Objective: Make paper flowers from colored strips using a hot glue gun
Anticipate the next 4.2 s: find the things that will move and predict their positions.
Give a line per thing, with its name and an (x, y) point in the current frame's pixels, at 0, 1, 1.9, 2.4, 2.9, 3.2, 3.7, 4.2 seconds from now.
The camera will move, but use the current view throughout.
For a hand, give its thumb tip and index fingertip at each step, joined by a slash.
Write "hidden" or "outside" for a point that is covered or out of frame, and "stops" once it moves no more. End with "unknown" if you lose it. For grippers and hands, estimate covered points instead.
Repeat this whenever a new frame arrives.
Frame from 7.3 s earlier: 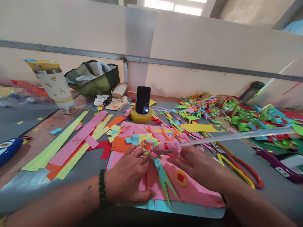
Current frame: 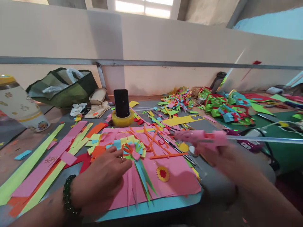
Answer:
pink hot glue gun: (205, 139) (150, 151) (223, 128) (222, 132) stops
yellow and red paper flower center: (163, 173) (163, 173) (163, 173) (163, 173) (162, 175) (150, 165) (133, 153) (134, 152)
left hand: (118, 171)/(122, 176) (120, 177)/(126, 178) (120, 178)/(129, 180) (122, 177)/(127, 184) (124, 176)/(128, 184) (124, 178)/(129, 181) stops
right hand: (195, 144)/(185, 142) (146, 159)/(158, 166) (219, 131)/(227, 139) (189, 160)/(190, 166) (163, 173)/(164, 171) (148, 157)/(151, 155) (133, 148)/(132, 144) (137, 147)/(135, 149)

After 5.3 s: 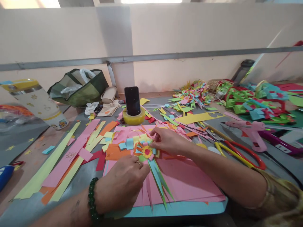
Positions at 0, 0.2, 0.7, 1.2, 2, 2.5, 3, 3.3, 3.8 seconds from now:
multicolored paper flower with tails: (146, 151) (148, 147) (152, 129) (153, 128) (154, 134) (153, 133) stops
yellow and red paper flower center: (147, 152) (149, 148) (153, 133) (155, 134) (154, 139) (152, 138) (153, 138) (154, 140) (153, 136)
left hand: (138, 178)/(142, 181) (135, 159)/(138, 158) (156, 133)/(147, 117) (156, 132)/(147, 116) (149, 143)/(148, 120) (149, 142)/(148, 119) (152, 143)/(150, 118) (153, 143)/(149, 119) (154, 141)/(149, 119)
right hand: (151, 144)/(151, 137) (153, 138)/(151, 131) (160, 120)/(161, 116) (157, 133)/(151, 120) (153, 133)/(149, 127) (154, 138)/(149, 128) (154, 137)/(151, 131) (154, 135)/(149, 126) (155, 137)/(149, 124)

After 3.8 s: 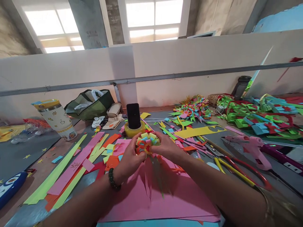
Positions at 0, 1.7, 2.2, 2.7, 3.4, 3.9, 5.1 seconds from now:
multicolored paper flower with tails: (147, 144) (114, 123) (150, 134) (147, 135) (142, 138) (100, 121) (131, 132)
yellow and red paper flower center: (148, 148) (113, 123) (152, 136) (148, 137) (142, 140) (100, 124) (132, 134)
left hand: (148, 153)/(145, 133) (117, 127)/(113, 120) (148, 146)/(147, 140) (78, 118)/(76, 115) (145, 140)/(141, 129) (103, 124)/(98, 122) (136, 137)/(132, 134)
right hand: (149, 149)/(146, 137) (199, 99)/(194, 105) (153, 138)/(152, 132) unknown

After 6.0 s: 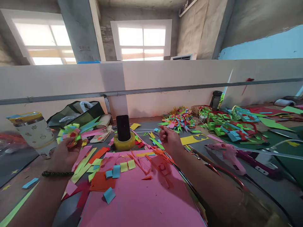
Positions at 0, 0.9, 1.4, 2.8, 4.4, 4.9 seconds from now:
multicolored paper flower with tails: (70, 134) (96, 133) (116, 142) (132, 151) (174, 109) (174, 113)
yellow and red paper flower center: (72, 136) (94, 136) (115, 145) (131, 156) (173, 108) (172, 112)
left hand: (78, 139)/(74, 135) (99, 138)/(94, 132) (117, 147)/(114, 137) (133, 159)/(127, 142) (125, 167)/(134, 159) (123, 160)/(130, 150)
right hand: (160, 126)/(160, 127) (147, 151)/(154, 160) (149, 135)/(149, 128) (135, 157)/(134, 142) (174, 104)/(175, 103) (173, 107)/(175, 106)

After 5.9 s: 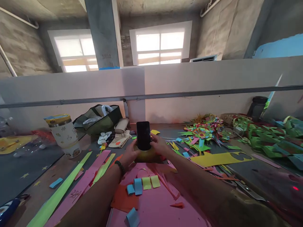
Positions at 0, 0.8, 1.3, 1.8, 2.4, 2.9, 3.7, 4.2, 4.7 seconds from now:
left hand: (141, 152)/(142, 139) (138, 151)/(141, 138) (138, 151)/(143, 139) (137, 152)/(142, 139) (137, 152)/(141, 139) (132, 143)/(132, 136) (126, 127)/(127, 124) (137, 148)/(137, 136) (137, 149)/(137, 137)
right hand: (148, 142)/(145, 135) (146, 137)/(146, 135) (144, 135)/(145, 133) (141, 132)/(147, 133) (146, 134)/(146, 133) (159, 121)/(158, 121) (166, 114)/(164, 113) (146, 138)/(147, 136) (147, 137)/(148, 135)

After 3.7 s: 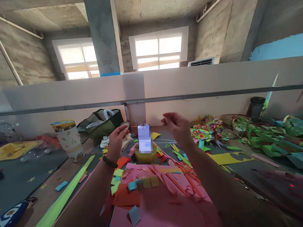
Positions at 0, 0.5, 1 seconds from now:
left hand: (127, 130)/(128, 127) (139, 150)/(138, 139) (139, 151)/(138, 139)
right hand: (164, 117)/(163, 116) (147, 140)/(147, 138) (148, 139)/(148, 137)

